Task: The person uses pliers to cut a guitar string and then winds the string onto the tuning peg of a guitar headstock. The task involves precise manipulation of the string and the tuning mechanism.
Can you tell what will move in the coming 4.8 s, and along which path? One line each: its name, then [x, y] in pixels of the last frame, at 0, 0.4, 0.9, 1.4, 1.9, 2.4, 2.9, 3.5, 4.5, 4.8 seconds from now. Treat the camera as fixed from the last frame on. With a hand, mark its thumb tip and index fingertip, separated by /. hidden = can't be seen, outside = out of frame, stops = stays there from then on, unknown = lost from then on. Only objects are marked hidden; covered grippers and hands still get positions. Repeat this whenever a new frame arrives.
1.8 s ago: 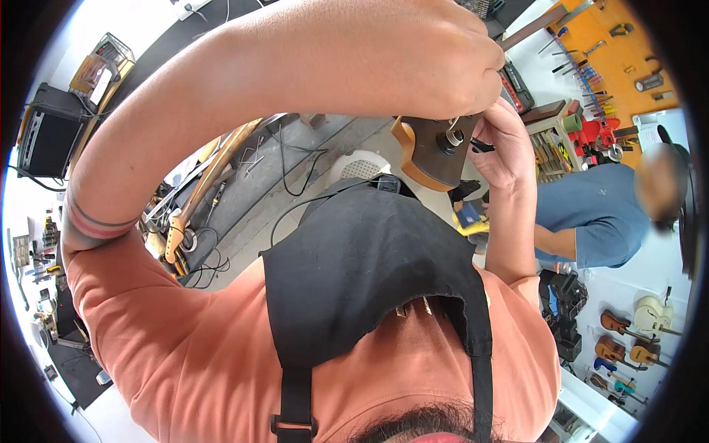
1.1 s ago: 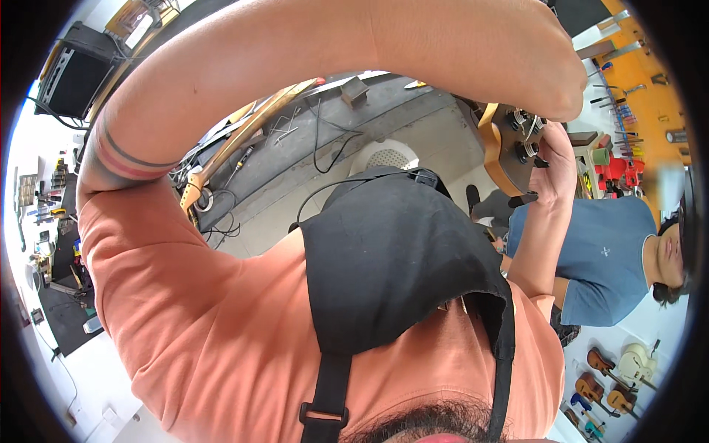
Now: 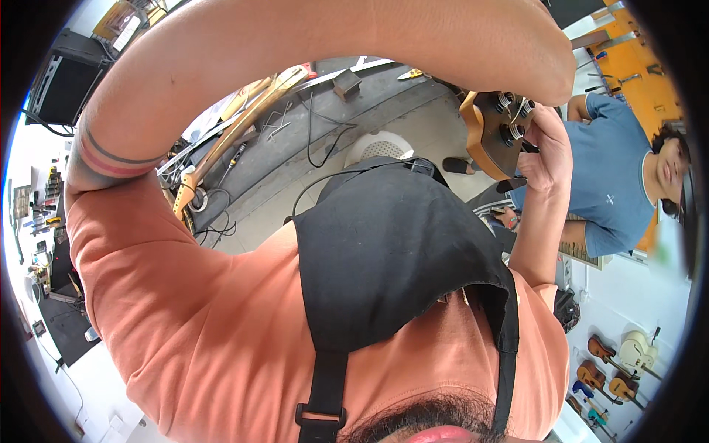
bass guitar with black headstock: [497, 131] [498, 135] [502, 141] [501, 149] [504, 147] [501, 131] [469, 150] [427, 120] [388, 52] [384, 34]
left hand: [512, 77]/[513, 72] [536, 90]/[537, 82] [537, 94]/[540, 87] [535, 94]/[549, 82] [510, 82]/[523, 69] [501, 59]/[503, 48] [470, 64]/[474, 54] [370, 32]/[368, 22] outside outside
right hand: [538, 95]/[512, 73] [541, 107]/[514, 83] [548, 116]/[522, 84] [551, 114]/[523, 83] [544, 103]/[524, 80] [540, 99]/[511, 73] [519, 91]/[489, 65] [464, 58]/[435, 41] outside outside

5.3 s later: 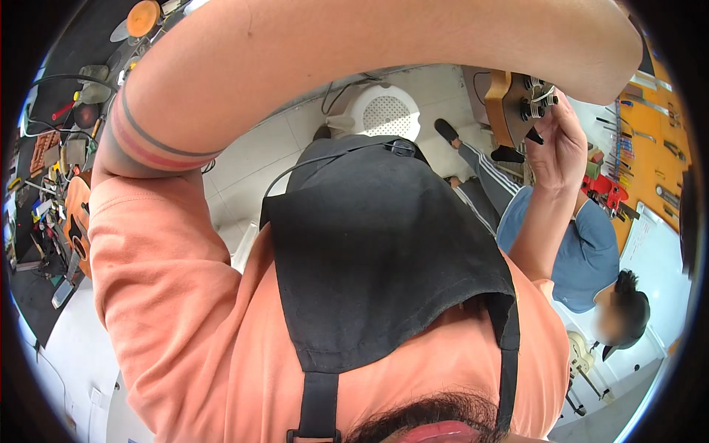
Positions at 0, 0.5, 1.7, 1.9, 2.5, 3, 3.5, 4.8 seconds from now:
bass guitar with black headstock: [518, 109] [521, 104] [508, 129] [500, 133] [467, 197] [431, 253] [449, 266] [446, 254]
left hand: [532, 66]/[518, 50] [535, 76]/[524, 59] [531, 99]/[537, 81] [508, 115]/[515, 93] [436, 239]/[443, 221] [407, 340]/[412, 332] [416, 341]/[427, 342] [451, 340]/[465, 332]
right hand: [559, 93]/[541, 68] [568, 100]/[547, 69] [560, 110]/[542, 83] [556, 111]/[537, 84] [521, 173]/[499, 144] [494, 254]/[474, 231] [503, 261]/[489, 237] [511, 259]/[499, 238]

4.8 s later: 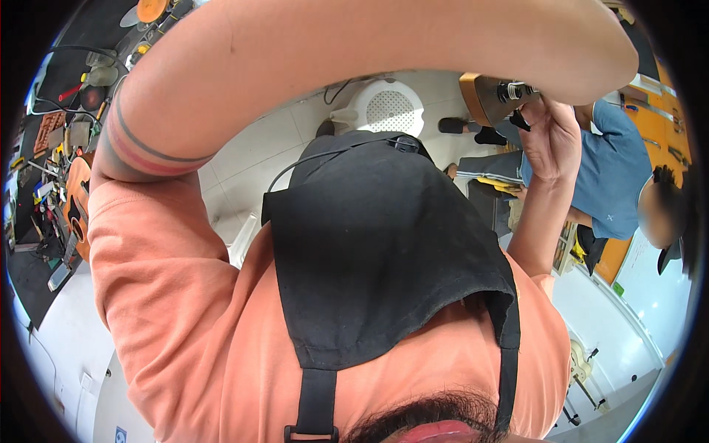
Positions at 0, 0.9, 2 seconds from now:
bass guitar with black headstock: [494, 96] [529, 102] [569, 214]
left hand: [542, 87]/[551, 62] [584, 92]/[591, 55] [658, 183]/[649, 170]
right hand: [556, 87]/[539, 65] [572, 102]/[558, 80] [609, 199]/[606, 172]

